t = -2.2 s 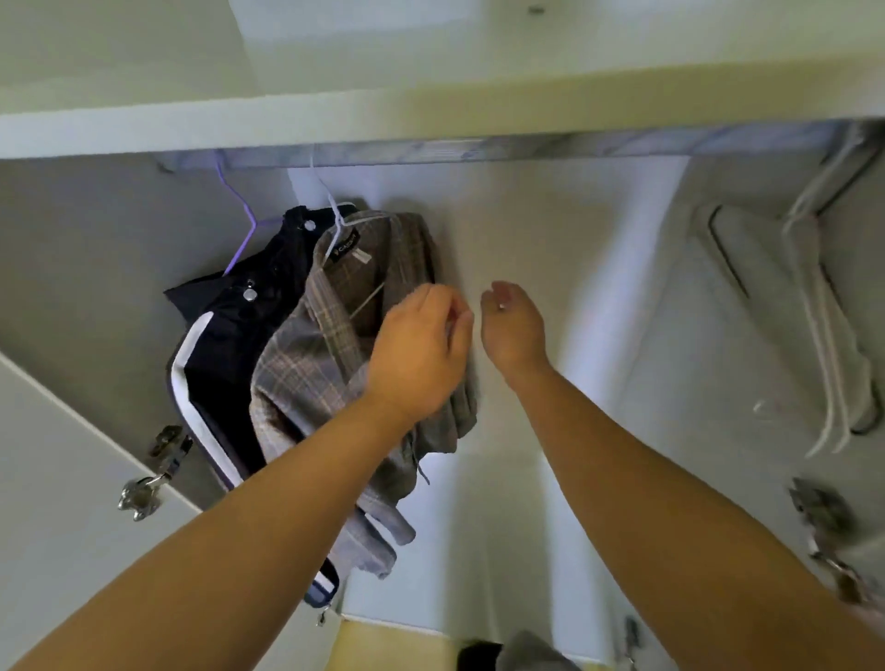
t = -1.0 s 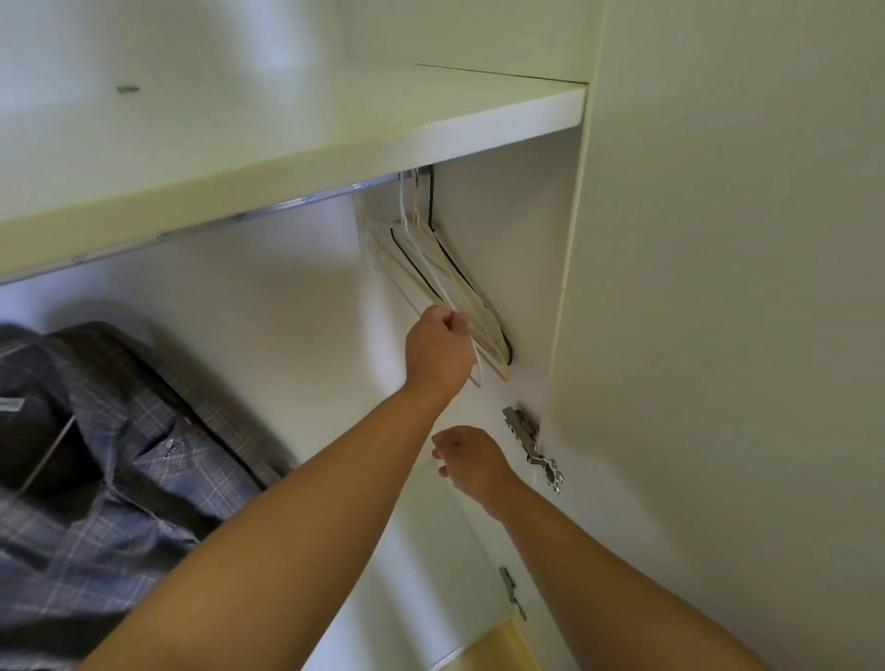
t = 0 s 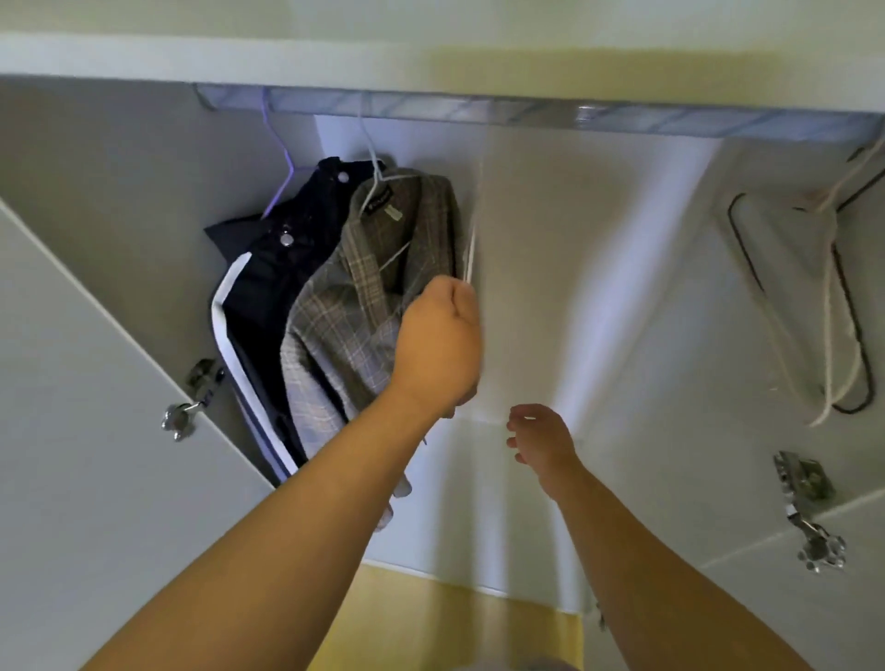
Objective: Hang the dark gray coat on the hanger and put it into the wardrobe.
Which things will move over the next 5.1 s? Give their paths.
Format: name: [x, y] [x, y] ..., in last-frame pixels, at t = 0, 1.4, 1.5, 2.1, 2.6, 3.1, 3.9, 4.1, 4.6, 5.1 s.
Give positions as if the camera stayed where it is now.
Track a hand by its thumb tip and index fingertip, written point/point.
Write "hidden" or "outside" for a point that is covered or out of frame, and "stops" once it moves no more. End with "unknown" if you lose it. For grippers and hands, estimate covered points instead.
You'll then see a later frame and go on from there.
white wire hanger: [470, 263] outside outside hidden hidden hidden hidden hidden hidden hidden
left hand: [456, 285]/[466, 312] outside unknown
right hand: [516, 421]/[505, 413] outside outside unknown

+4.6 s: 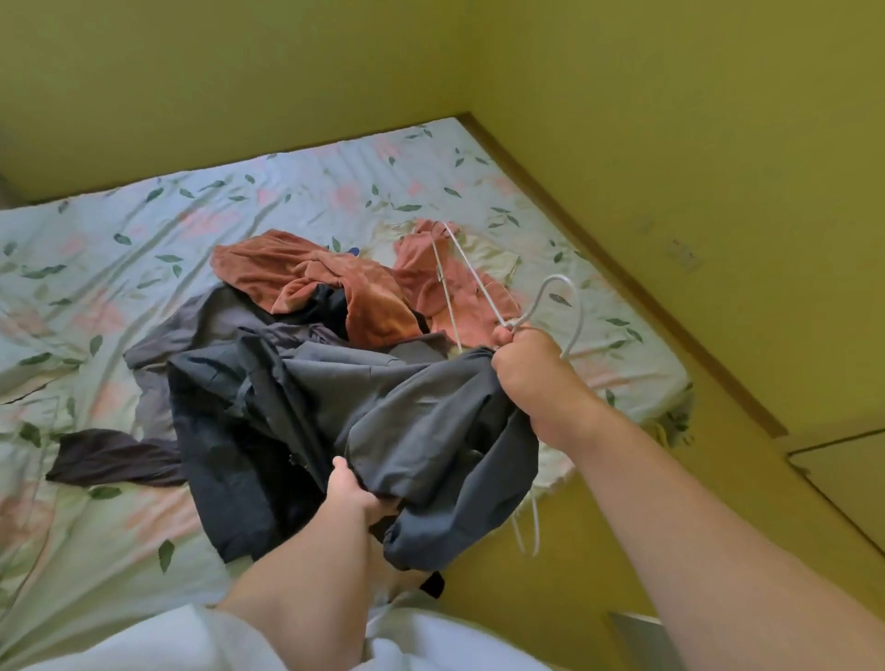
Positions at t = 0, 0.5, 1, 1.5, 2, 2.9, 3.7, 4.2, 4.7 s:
white wire hanger: [484, 332] [629, 353] [604, 344] [672, 373] [669, 371] [708, 398] [645, 387] [773, 386] [728, 449]
dark gray coat: [359, 429] [431, 421] [464, 447] [490, 467] [515, 460] [507, 461] [500, 450] [574, 476] [520, 448]
left hand: [356, 445]/[392, 453] [440, 316]/[442, 347] [537, 377]/[505, 301] [468, 442]/[488, 351] [470, 313]/[451, 310] [350, 394]/[347, 392] [549, 347]/[597, 268] [599, 369]/[597, 369] [550, 323]/[539, 312]
right hand: [504, 352]/[500, 347] [618, 419]/[634, 384] [571, 360]/[592, 337] [634, 359]/[642, 371] [610, 393]/[621, 391] [662, 389]/[679, 402] [611, 374]/[625, 359] [735, 364]/[754, 350] [669, 431]/[708, 407]

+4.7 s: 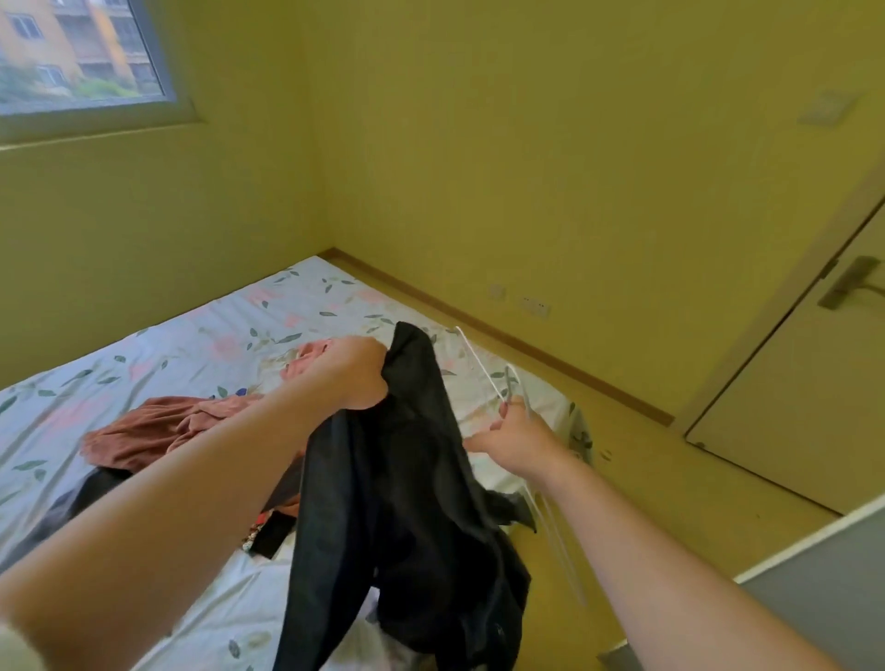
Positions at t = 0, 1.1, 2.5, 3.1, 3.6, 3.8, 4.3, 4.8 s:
white wire hanger: [512, 429] [461, 502] [505, 470] [473, 422] [509, 415] [499, 407] [490, 382] [541, 333]
dark gray coat: [408, 505] [387, 514] [433, 494] [471, 464] [478, 488] [452, 481] [463, 438] [547, 445]
left hand: [370, 386]/[362, 382] [360, 391]/[349, 393] [507, 405]/[465, 407] [481, 367]/[455, 348] [502, 365]/[473, 363] [488, 359]/[462, 357] [487, 333]/[470, 331] [559, 336]/[574, 330]
right hand: [462, 431]/[497, 406] [499, 432]/[498, 458] [477, 540]/[488, 539] [540, 348]/[573, 342] [546, 425]/[555, 379] [584, 442]/[588, 435] [648, 324]/[656, 359] [650, 376]/[660, 365]

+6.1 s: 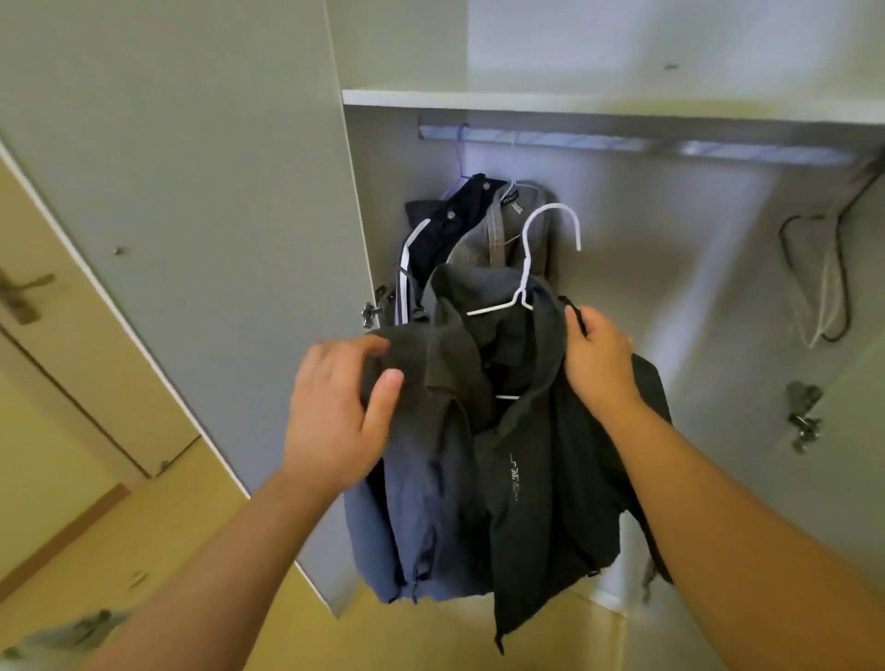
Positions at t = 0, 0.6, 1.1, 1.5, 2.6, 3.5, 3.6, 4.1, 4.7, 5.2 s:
white wire hanger: [514, 325] [547, 281] [543, 254] [555, 207] [535, 208] [541, 210] [541, 210] hidden hidden hidden
dark gray coat: [491, 450] [518, 359] [535, 315] [543, 287] [529, 294] [520, 300] [517, 301] [481, 313] [471, 345] [477, 356]
left hand: [397, 364]/[386, 340] [420, 292]/[435, 260] [513, 257]/[484, 224] [544, 225]/[550, 187] [527, 225]/[538, 198] [538, 346]/[547, 322] [535, 349]/[545, 330] [526, 412]/[526, 405] [503, 423]/[510, 424] [512, 437]/[511, 437]
right hand: [569, 310]/[569, 342] [605, 255]/[593, 277] [597, 217]/[592, 234] [594, 187]/[589, 203] [567, 183]/[557, 190] [560, 310]/[556, 312] [563, 322]/[557, 323] [542, 406]/[554, 392] [543, 429]/[547, 436] [543, 443]/[542, 440]

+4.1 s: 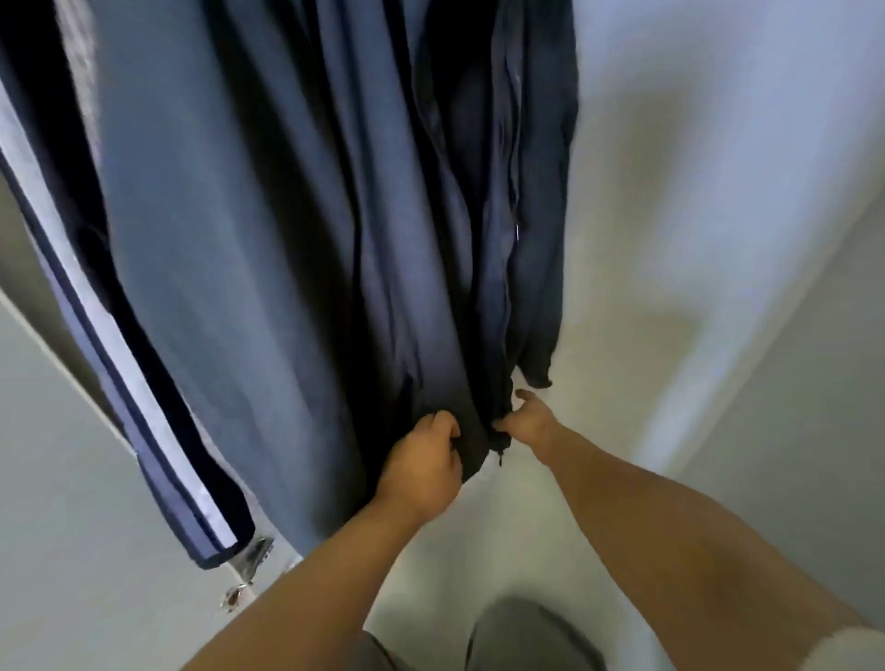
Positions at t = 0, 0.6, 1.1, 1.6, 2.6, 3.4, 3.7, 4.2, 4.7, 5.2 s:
dark gray coat: [359, 235] [347, 307] [356, 327] [350, 320] [344, 328] [348, 327] stops
left hand: [452, 445]/[454, 429] [417, 464]/[429, 465] [433, 493]/[429, 493] [429, 511]/[434, 491] [426, 512]/[423, 503] [432, 509]/[416, 499] [435, 493]/[409, 497] [443, 504]/[413, 508] [439, 503]/[406, 509] [435, 502]/[399, 507]
right hand: [492, 427]/[516, 399] [495, 472]/[504, 485] [497, 502]/[494, 495] [468, 514]/[469, 515] [436, 526]/[439, 529] [438, 515]/[437, 520] stops

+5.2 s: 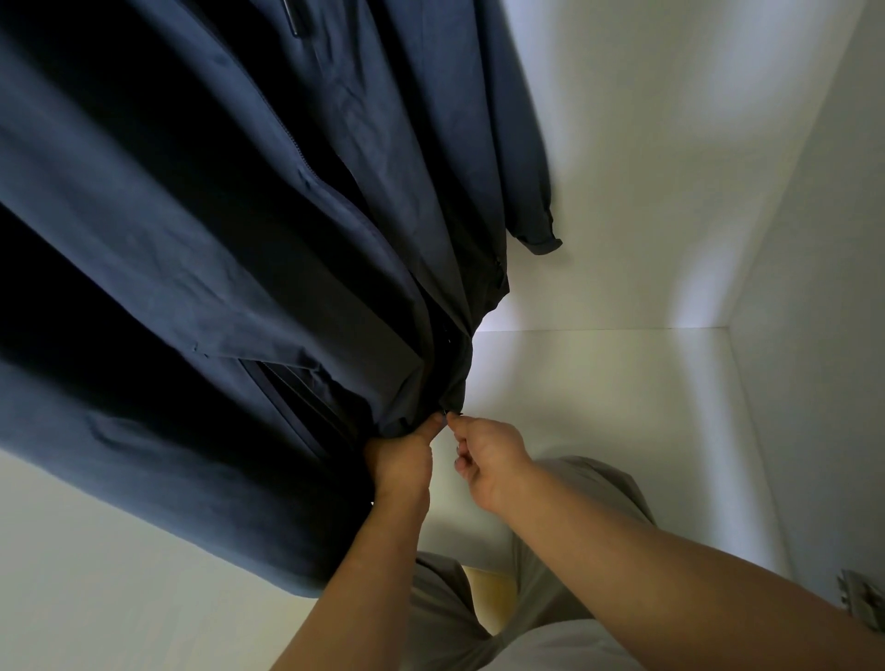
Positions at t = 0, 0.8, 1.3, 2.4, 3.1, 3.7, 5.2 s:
dark gray coat: [270, 249] [278, 242] [278, 242] [279, 252] [279, 264] [257, 257] [136, 98]
left hand: [439, 406]/[407, 422] [447, 428]/[418, 409] [443, 438]/[424, 419] [427, 439]/[425, 430] [427, 437]/[408, 409] [373, 386]/[395, 444] [316, 181]/[294, 223]
right hand: [448, 418]/[450, 426] [448, 427]/[448, 432] [436, 432]/[456, 414] [437, 437]/[434, 415] [460, 435]/[455, 420] [419, 353]/[422, 345] [240, 98]/[258, 98]

